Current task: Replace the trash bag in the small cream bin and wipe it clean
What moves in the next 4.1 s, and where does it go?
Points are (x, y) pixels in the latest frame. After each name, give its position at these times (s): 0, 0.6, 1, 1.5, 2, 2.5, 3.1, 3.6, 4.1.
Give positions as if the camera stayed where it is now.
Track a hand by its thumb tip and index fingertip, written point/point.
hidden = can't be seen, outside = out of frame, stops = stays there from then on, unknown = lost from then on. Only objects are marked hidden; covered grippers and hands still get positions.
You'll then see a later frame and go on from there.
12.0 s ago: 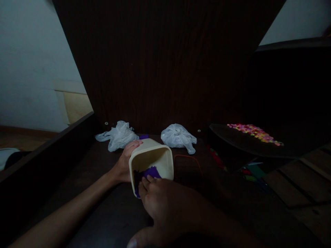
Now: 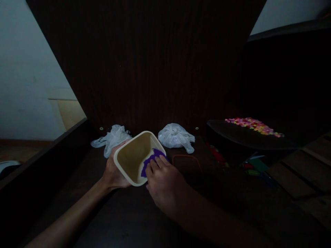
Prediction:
small cream bin: (139, 158) (146, 167) (147, 172) (145, 168) (147, 169) (147, 169) (147, 168) (146, 164) (144, 168)
purple cloth: (153, 161) (141, 171) (147, 175) (154, 178) (146, 163) (145, 182) hidden hidden (132, 177)
left hand: (138, 175)/(124, 145) (140, 175)/(132, 152) (140, 177)/(135, 157) (141, 176)/(132, 149) (143, 178)/(136, 153) (141, 176)/(136, 154) (142, 179)/(135, 153) (142, 173)/(131, 148) (138, 173)/(132, 153)
right hand: (145, 185)/(145, 169) (139, 202)/(135, 188) (121, 232)/(136, 184) (134, 238)/(146, 200) (135, 227)/(138, 176) (138, 209)/(134, 189) unknown

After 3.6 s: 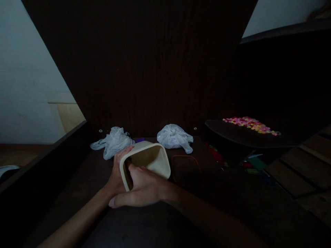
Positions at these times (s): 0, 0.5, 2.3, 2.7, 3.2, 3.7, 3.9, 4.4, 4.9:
small cream bin: (144, 165) (143, 168) hidden (145, 170) stops
purple cloth: hidden (131, 177) (150, 167) (145, 165) (153, 175) (144, 168) (144, 173) (152, 172) (145, 167)

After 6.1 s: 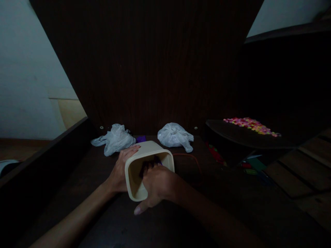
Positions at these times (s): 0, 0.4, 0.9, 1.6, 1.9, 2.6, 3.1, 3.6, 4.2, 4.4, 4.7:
small cream bin: (149, 169) (149, 168) (149, 169) (148, 168) (147, 167) (148, 168) (147, 168) (143, 160) (149, 155) (143, 160) (142, 159)
purple cloth: (151, 164) (151, 168) (152, 173) (146, 173) (144, 178) (142, 185) (146, 183) (141, 170) (134, 168) (131, 167) (144, 176)
left hand: (144, 182)/(138, 152) (143, 178)/(137, 152) (143, 180)/(138, 151) (141, 174)/(136, 150) (141, 175)/(134, 149) (143, 179)/(136, 149) (143, 181)/(135, 148) (141, 178)/(131, 145) (143, 170)/(132, 144) (139, 167)/(129, 145) (141, 172)/(130, 145)
right hand: (134, 220)/(145, 183) (137, 229)/(136, 176) (137, 243)/(150, 202) (130, 207)/(134, 181) (135, 196)/(135, 195) (140, 208)/(142, 204) (149, 202)/(148, 202) (141, 187)/(140, 179) (128, 169)/(127, 164) (120, 195)/(126, 175) (132, 216)/(138, 180)

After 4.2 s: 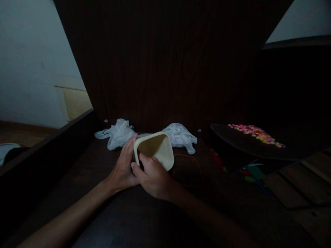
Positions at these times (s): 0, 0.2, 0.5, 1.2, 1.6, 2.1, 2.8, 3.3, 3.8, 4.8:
small cream bin: (153, 153) (147, 158) (146, 157) (150, 162) (151, 163) (150, 161) (148, 163) (150, 163) stops
purple cloth: (137, 164) (134, 163) (146, 173) (145, 166) (152, 165) (143, 158) (153, 165) (152, 169) (151, 173) (146, 173)
left hand: (145, 167)/(138, 141) (141, 163)/(134, 142) (143, 169)/(136, 141) (147, 172)/(138, 144) (147, 177)/(139, 145) (145, 170)/(139, 147) (145, 176)/(136, 144) (147, 178)/(139, 149) (146, 174)/(139, 148) (146, 173)/(140, 148)
right hand: (132, 165)/(130, 160) (123, 189)/(128, 170) (133, 210)/(140, 176) (127, 225)/(136, 179) (136, 218)/(147, 181) (122, 213)/(133, 166) (129, 209)/(148, 181) (125, 213)/(140, 177) (136, 239)/(151, 205) outside/(143, 202)

